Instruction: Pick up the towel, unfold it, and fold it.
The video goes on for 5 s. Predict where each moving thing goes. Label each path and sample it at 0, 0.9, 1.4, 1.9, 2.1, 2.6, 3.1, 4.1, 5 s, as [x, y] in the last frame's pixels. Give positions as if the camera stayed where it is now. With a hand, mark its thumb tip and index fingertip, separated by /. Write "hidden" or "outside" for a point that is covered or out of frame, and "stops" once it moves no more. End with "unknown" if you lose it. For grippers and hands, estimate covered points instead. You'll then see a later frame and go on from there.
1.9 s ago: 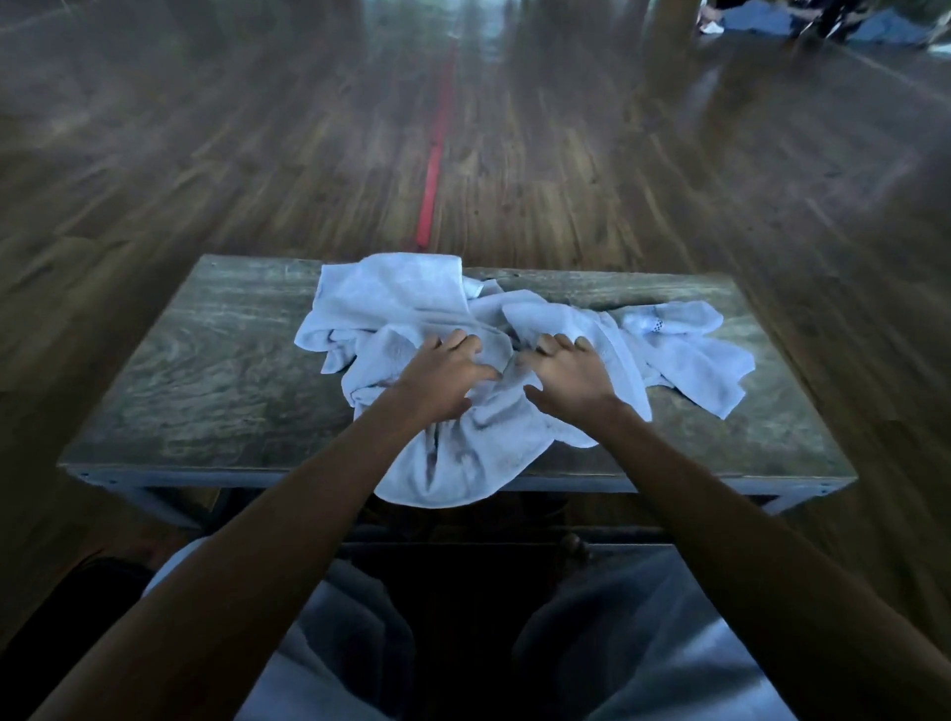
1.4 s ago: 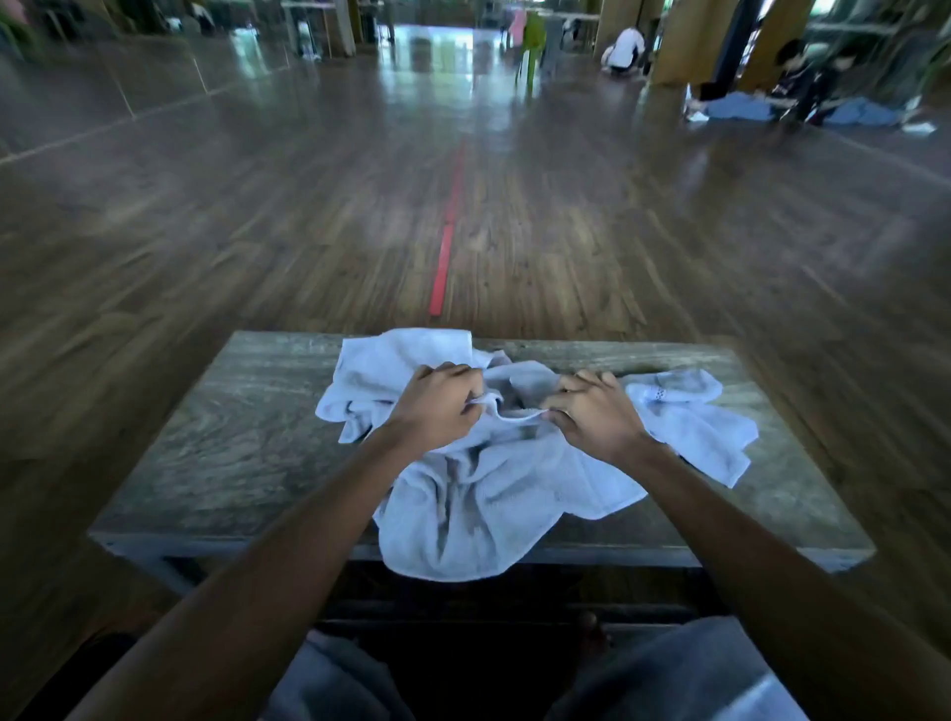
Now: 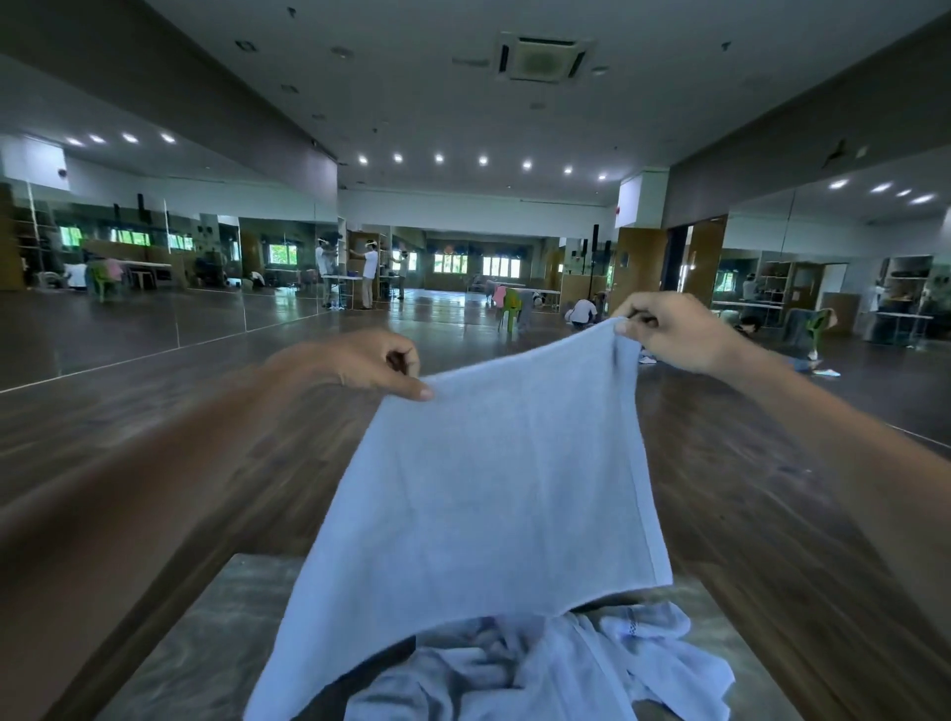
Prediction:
white towel with checkered stripe: [483, 498] [481, 517] [483, 518] [512, 483] [516, 444] [502, 406] [504, 417] [517, 670] [509, 644]
left hand: [438, 395]/[416, 387] [515, 382]/[511, 377] [481, 344]/[475, 339] [434, 321]/[431, 313] [427, 249]/[418, 248] [406, 198]/[410, 197] [390, 233]/[387, 240] [415, 639]/[422, 640] [410, 611]/[417, 600]
right hand: [615, 323]/[612, 335] [528, 403]/[519, 403] [552, 460]/[563, 467] [656, 337]/[654, 341] [670, 233]/[663, 239] [685, 205]/[671, 214] [676, 236]/[658, 242] [638, 636]/[618, 637] [611, 591]/[597, 583]

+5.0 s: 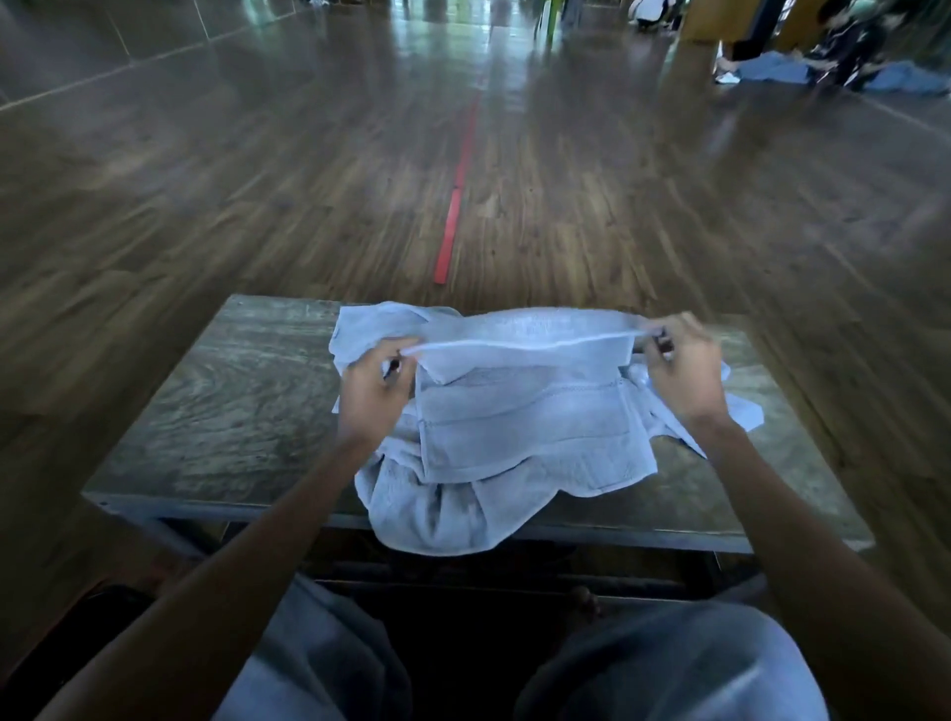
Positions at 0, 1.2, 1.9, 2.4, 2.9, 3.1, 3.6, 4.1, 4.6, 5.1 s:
white towel with checkered stripe: [528, 389] [521, 381] [515, 373] [506, 328] [504, 354] [489, 318] [490, 464] [496, 437] [494, 431] [490, 416]
left hand: [412, 355]/[420, 344] [394, 393]/[396, 382] [322, 146]/[324, 151] [306, 218]/[320, 219] [314, 224]/[326, 224] [300, 233]/[309, 226] [347, 501]/[348, 507] [394, 386]/[396, 380] [406, 382]/[407, 385] [385, 358]/[388, 357]
right hand: [657, 340]/[642, 331] [663, 390]/[648, 380] [766, 167]/[733, 166] [729, 258]/[721, 270] [717, 212]/[692, 219] [712, 247]/[684, 244] [632, 528]/[622, 522] [619, 416]/[615, 397] [592, 393]/[588, 383] [607, 388]/[603, 379]

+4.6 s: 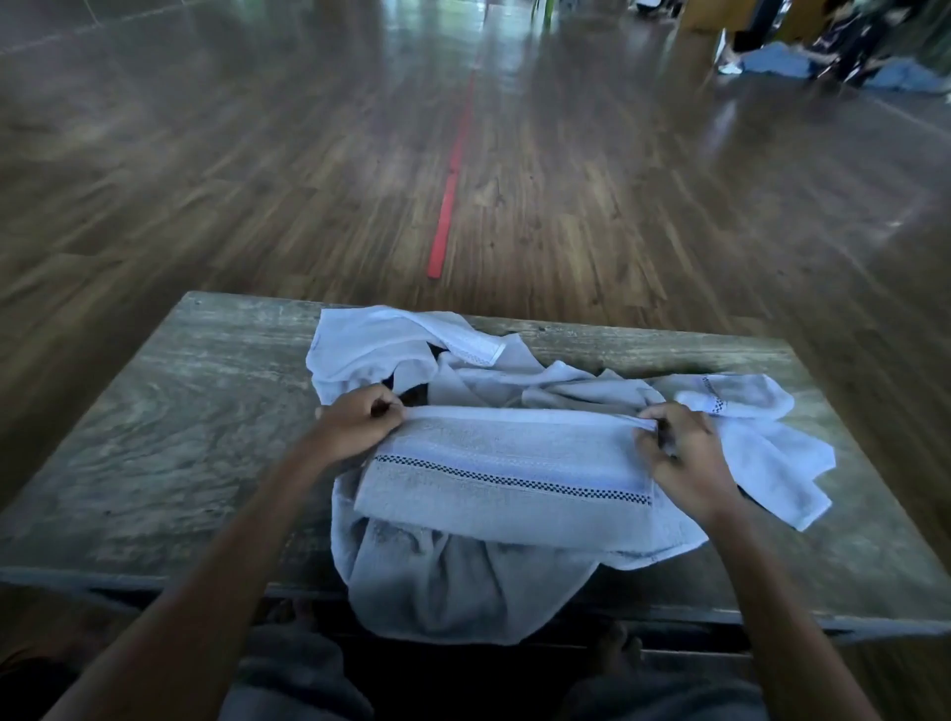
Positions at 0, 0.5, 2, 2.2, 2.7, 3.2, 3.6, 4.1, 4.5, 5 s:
white towel with checkered stripe: [513, 476] [513, 464] [513, 513] [515, 518] [498, 521] [498, 521] [500, 530] [505, 527] [447, 538] [549, 527]
left hand: [402, 410]/[403, 413] [378, 389]/[382, 388] [370, 587]/[364, 570] [401, 551]/[389, 537] [474, 512]/[449, 455] [412, 515]/[382, 465] [342, 553]/[336, 560] [368, 552]/[369, 568] [314, 525]/[305, 538] [584, 592]/[583, 578]
right hand: [639, 433]/[636, 422] [664, 432]/[660, 421] [675, 593]/[671, 591] [644, 567]/[647, 572] [515, 517]/[536, 467] [544, 493]/[590, 429] [420, 437]/[417, 408] [405, 441]/[397, 426] [409, 409]/[407, 403] [592, 461]/[594, 457]

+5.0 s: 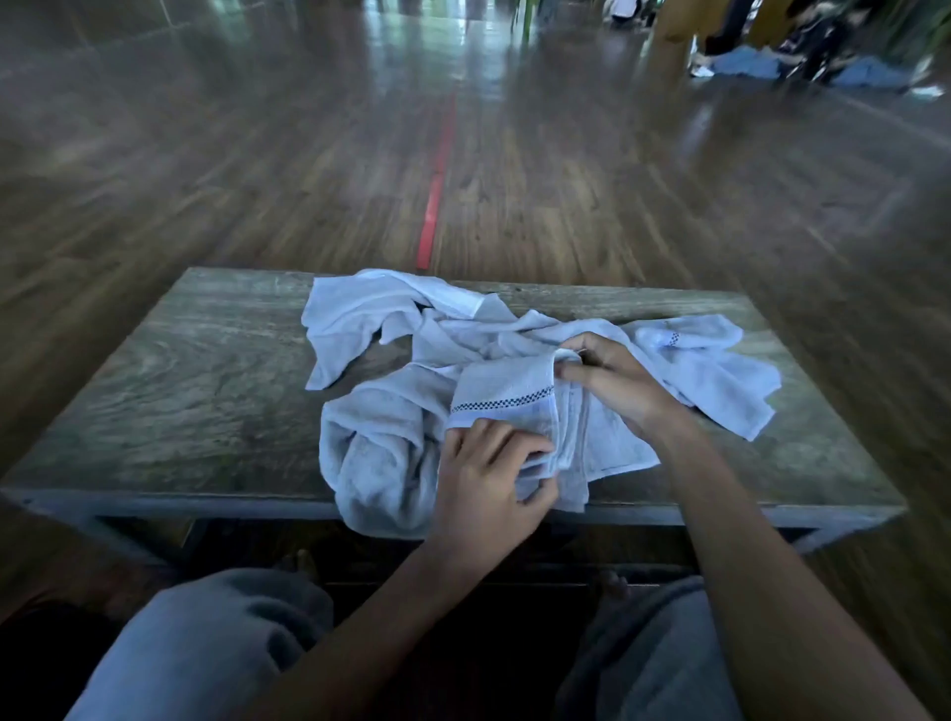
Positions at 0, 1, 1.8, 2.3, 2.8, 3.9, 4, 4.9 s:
white towel with checkered stripe: [513, 416] [522, 436] [491, 403] [467, 415] [466, 410] [494, 431] stops
left hand: [543, 464]/[542, 451] [489, 372]/[489, 343] [504, 335]/[474, 352] [452, 343]/[442, 357] [445, 351]/[454, 343] [482, 417]/[462, 374] [475, 415]/[450, 374] [471, 483]/[462, 497]
right hand: [551, 369]/[552, 365] [565, 392]/[566, 367] [526, 405]/[524, 395] [530, 371]/[539, 349] [501, 394]/[508, 378] [508, 415]/[527, 393] [509, 414]/[530, 386] [493, 437]/[494, 385]

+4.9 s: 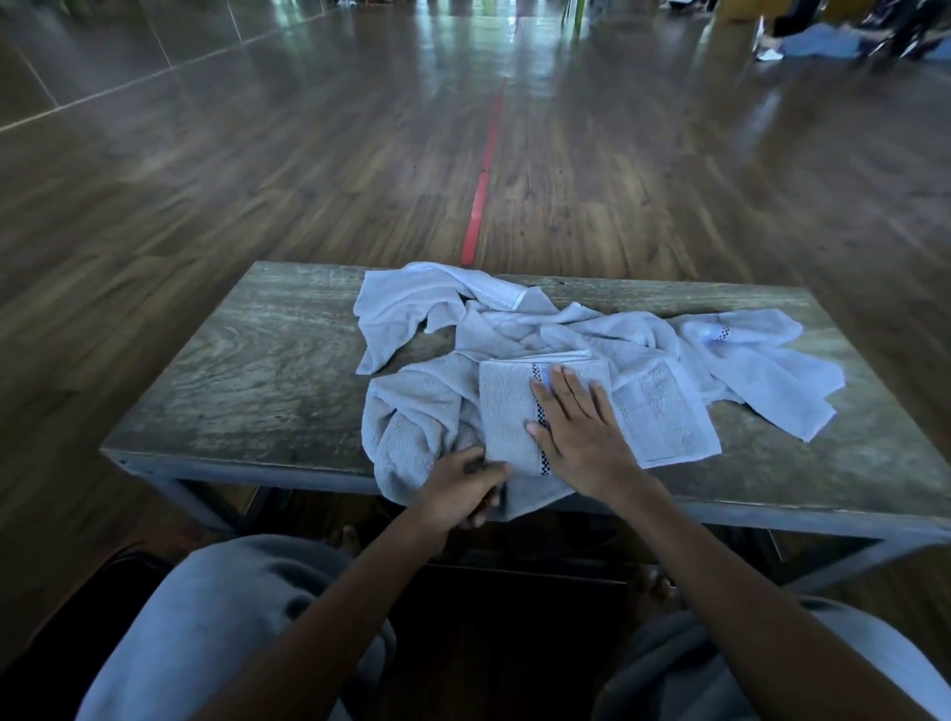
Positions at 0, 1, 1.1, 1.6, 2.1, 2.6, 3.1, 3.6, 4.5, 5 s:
white towel with checkered stripe: [538, 413] [557, 418] [557, 418] [550, 418] [551, 416] [539, 416] [550, 415] [561, 402] [170, 533] outside
left hand: [511, 466]/[503, 479] [540, 401]/[528, 406] [560, 419]/[549, 406] [564, 440]/[556, 395] [559, 428]/[548, 379] [530, 426]/[504, 377] [507, 394]/[483, 360] [520, 370]/[501, 341] [33, 531]/outside outside
right hand: [534, 422]/[537, 373] [641, 424]/[634, 422] [633, 454]/[632, 454] [591, 462]/[599, 478] [598, 452]/[630, 475] [543, 426]/[556, 377] [602, 392]/[615, 392] [613, 369]/[626, 354] [245, 456]/[218, 425] [9, 613]/outside

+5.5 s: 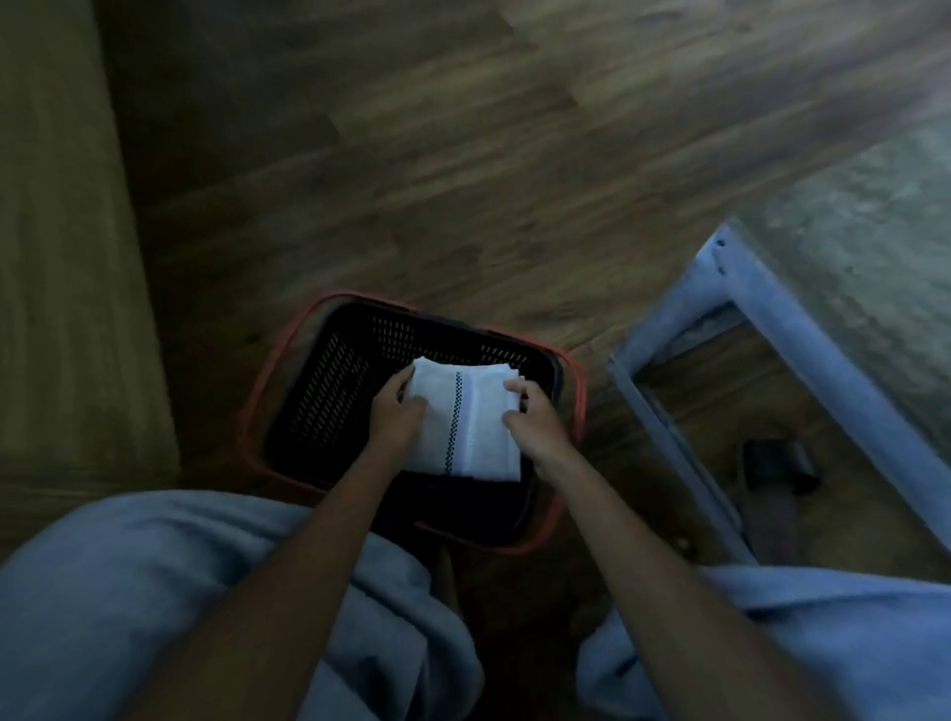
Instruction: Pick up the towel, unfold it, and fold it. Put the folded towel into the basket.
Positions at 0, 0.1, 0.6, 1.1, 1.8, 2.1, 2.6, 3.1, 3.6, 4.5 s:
white towel with checkered stripe: [464, 419] [458, 425] [503, 400] [503, 405] [512, 408] [512, 408] hidden hidden hidden hidden
left hand: [420, 399]/[414, 366] [419, 403]/[415, 373] [463, 395]/[452, 373] [475, 402]/[457, 382] [468, 389]/[458, 381] [583, 311]/[560, 311] outside outside outside unknown
right hand: [511, 418]/[503, 384] [500, 426]/[493, 394] [539, 388]/[523, 366] [531, 406]/[526, 369] [533, 403]/[531, 392] [676, 341]/[678, 314] outside outside outside unknown

